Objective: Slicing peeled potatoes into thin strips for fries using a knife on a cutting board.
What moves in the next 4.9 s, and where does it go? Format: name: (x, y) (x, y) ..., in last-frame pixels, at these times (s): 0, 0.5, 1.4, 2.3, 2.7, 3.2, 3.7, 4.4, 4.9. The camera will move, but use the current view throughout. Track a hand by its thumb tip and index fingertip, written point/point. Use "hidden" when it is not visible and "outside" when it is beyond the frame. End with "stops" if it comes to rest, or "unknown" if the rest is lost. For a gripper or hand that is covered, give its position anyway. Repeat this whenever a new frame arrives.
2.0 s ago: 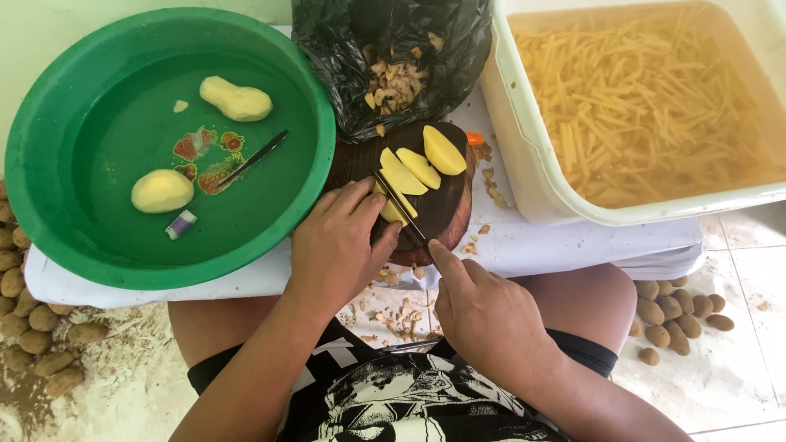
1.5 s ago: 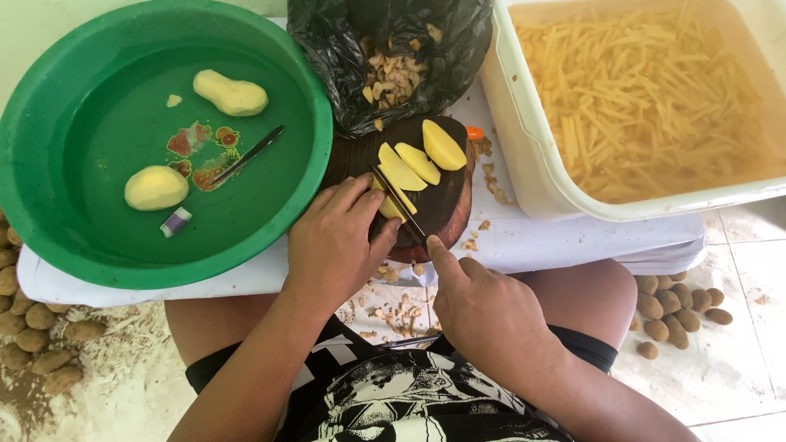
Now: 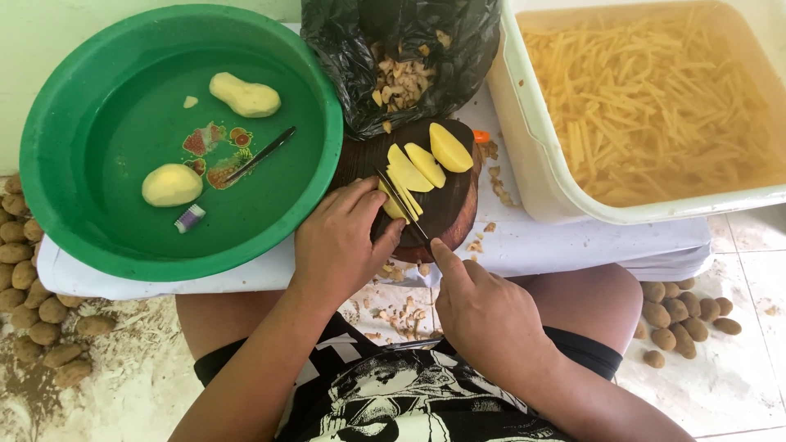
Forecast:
black-handled kitchen knife: (418, 230) (417, 231) (414, 223) (419, 229) (424, 227) (416, 234) (413, 233) (439, 257) (456, 247)
right hand: (450, 285)/(446, 241) (451, 289)/(445, 244) (441, 287)/(440, 236) (450, 287)/(446, 244) (455, 279)/(452, 240) (449, 284)/(443, 245) (446, 292)/(436, 243) (476, 325)/(476, 271) (493, 295)/(474, 259)

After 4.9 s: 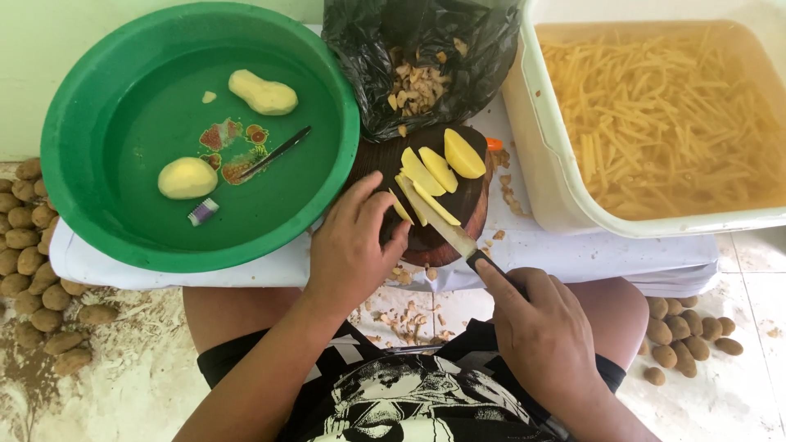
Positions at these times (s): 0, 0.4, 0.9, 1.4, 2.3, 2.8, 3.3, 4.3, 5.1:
black-handled kitchen knife: (468, 250) (447, 257) (483, 229) (471, 233) (458, 239) (454, 241) (459, 239) (708, 140) (664, 148)
left hand: (399, 223)/(387, 199) (409, 245)/(416, 195) (435, 244)/(417, 200) (416, 234)/(400, 203) (413, 223)/(399, 205) (428, 214)/(415, 199) (426, 219)/(412, 197) (512, 190)/(507, 190) (520, 193)/(510, 188)
right hand: (503, 300)/(486, 263) (483, 302)/(463, 266) (508, 285)/(519, 245) (494, 281)/(497, 244) (492, 282)/(478, 249) (492, 278)/(472, 250) (500, 274)/(479, 245) (746, 206)/(743, 159) (716, 187)/(701, 154)

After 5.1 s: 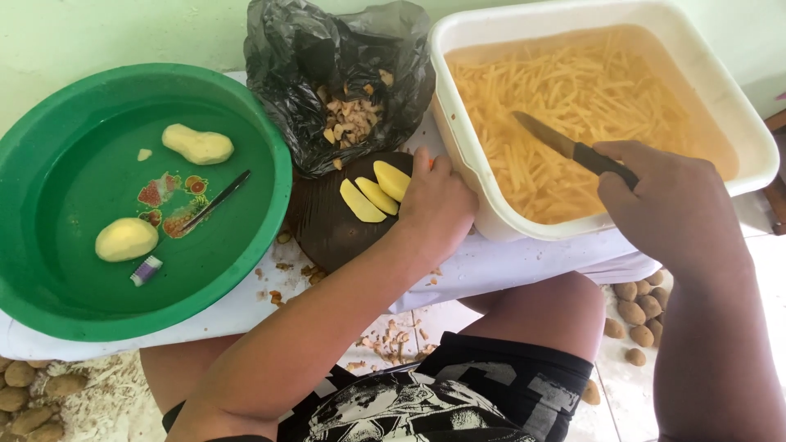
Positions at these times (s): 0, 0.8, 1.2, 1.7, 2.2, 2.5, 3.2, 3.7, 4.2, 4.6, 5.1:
black-handled kitchen knife: (575, 150) (608, 118) (625, 102) (687, 71) (658, 78) (666, 80) (679, 85) (676, 86) (676, 86) (685, 98) (687, 100)
handful of thin potato strips: hidden hidden hidden hidden (547, 136) (582, 106) (566, 135) (585, 141) (579, 96) (554, 150) (600, 111)
left hand: (460, 204)/(451, 201) (460, 188)/(461, 191) (506, 129)/(508, 133) (497, 207)/(534, 178) (507, 152)/(559, 132) (555, 113)/(564, 99) (534, 168)/(563, 122) (542, 150)/(581, 130) (551, 105)/(571, 86) (513, 167)/(565, 124) (569, 102)/(599, 99)

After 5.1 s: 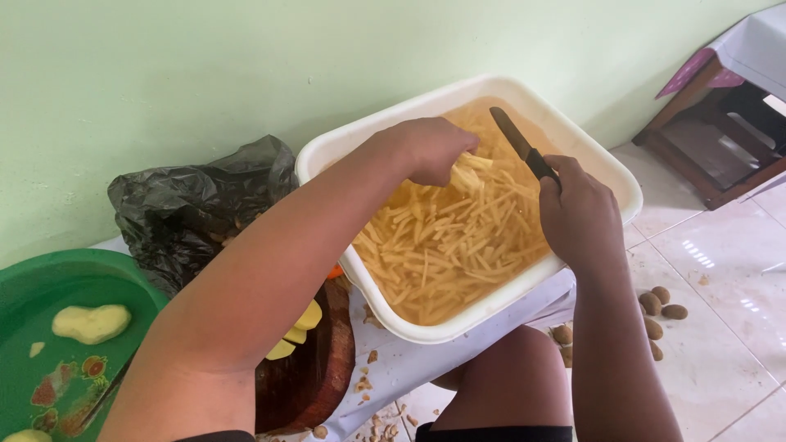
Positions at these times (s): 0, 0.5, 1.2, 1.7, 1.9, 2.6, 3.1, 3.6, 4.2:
black-handled kitchen knife: (528, 152) (530, 152) (528, 151) (528, 152) (528, 153) (526, 156) (524, 152) (518, 140) (540, 122)
flat peeled potato slice: (280, 350) (280, 350) (280, 350) (280, 350) (280, 350) (280, 350) (280, 350) (263, 346) hidden
handful of thin potato strips: (468, 173) (495, 213) (450, 176) (445, 152) (439, 158) hidden hidden hidden hidden
left hand: (436, 175)/(465, 161) (490, 266)/(497, 211) (428, 203)/(435, 188) (420, 166)/(447, 145) (413, 162)/(438, 155) (402, 179)/(406, 179) (374, 212)/(379, 186) (282, 356)/(237, 315) (217, 395)/(214, 394)
right hand: (552, 186)/(549, 163) (553, 184)/(550, 163) (553, 185)/(549, 163) (553, 186)/(550, 163) (553, 186)/(550, 163) (553, 186)/(550, 163) (552, 180)/(547, 158) (550, 169)/(544, 150) (562, 176)/(566, 142)

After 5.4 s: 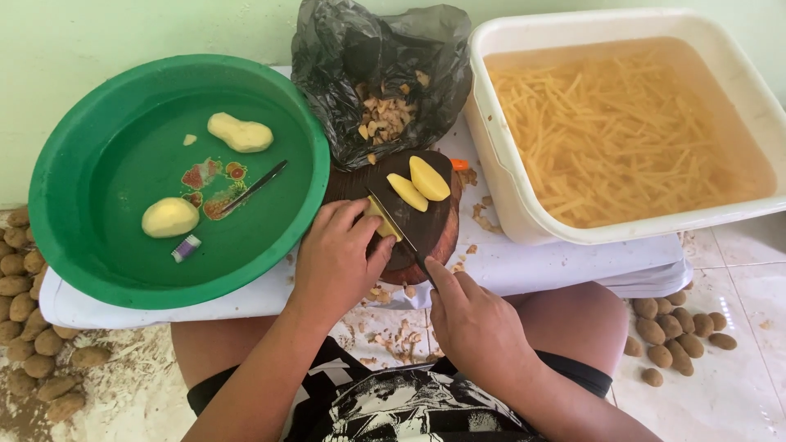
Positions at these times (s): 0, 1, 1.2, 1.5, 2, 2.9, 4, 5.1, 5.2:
right hand: (440, 295)/(438, 258) (438, 295)/(437, 259) (439, 296)/(438, 260) (443, 298)/(442, 262) (439, 307)/(435, 261) (438, 299)/(437, 258) (441, 300)/(442, 259) (447, 309)/(445, 266) (449, 310)/(441, 268)

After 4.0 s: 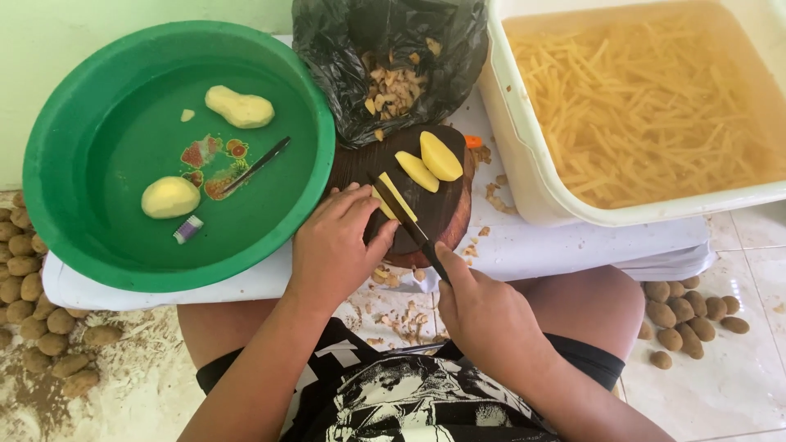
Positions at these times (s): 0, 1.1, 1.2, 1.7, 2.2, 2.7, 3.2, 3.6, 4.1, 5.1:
black-handled kitchen knife: (422, 239) (428, 251) (424, 250) (449, 232) (441, 240) (439, 242) (455, 235) (592, 204) (707, 161) (597, 183)
flat peeled potato slice: (393, 200) (396, 202) (395, 202) (396, 201) (396, 205) (398, 202) (411, 188) (555, 127) hidden hidden
narrow peeled potato slice: (416, 171) (416, 171) (416, 171) (416, 171) (416, 171) (416, 171) (416, 171) (416, 171) (416, 171) (429, 183)
left hand: (387, 225)/(375, 201) (386, 227)/(372, 201) (385, 227)/(372, 202) (387, 227)/(380, 210) (400, 217)/(387, 207) (403, 215)/(392, 204) (408, 221)/(401, 195) (507, 190)/(508, 154) (631, 122)/(675, 95) (429, 192)/(427, 149)
right hand: (448, 288)/(450, 246) (455, 297)/(453, 253) (457, 299)/(449, 255) (474, 279)/(474, 237) (475, 273)/(460, 245) (474, 274)/(455, 251) (494, 269)/(467, 245) (632, 266)/(604, 220) (721, 227)/(735, 185) (620, 254)/(631, 202)

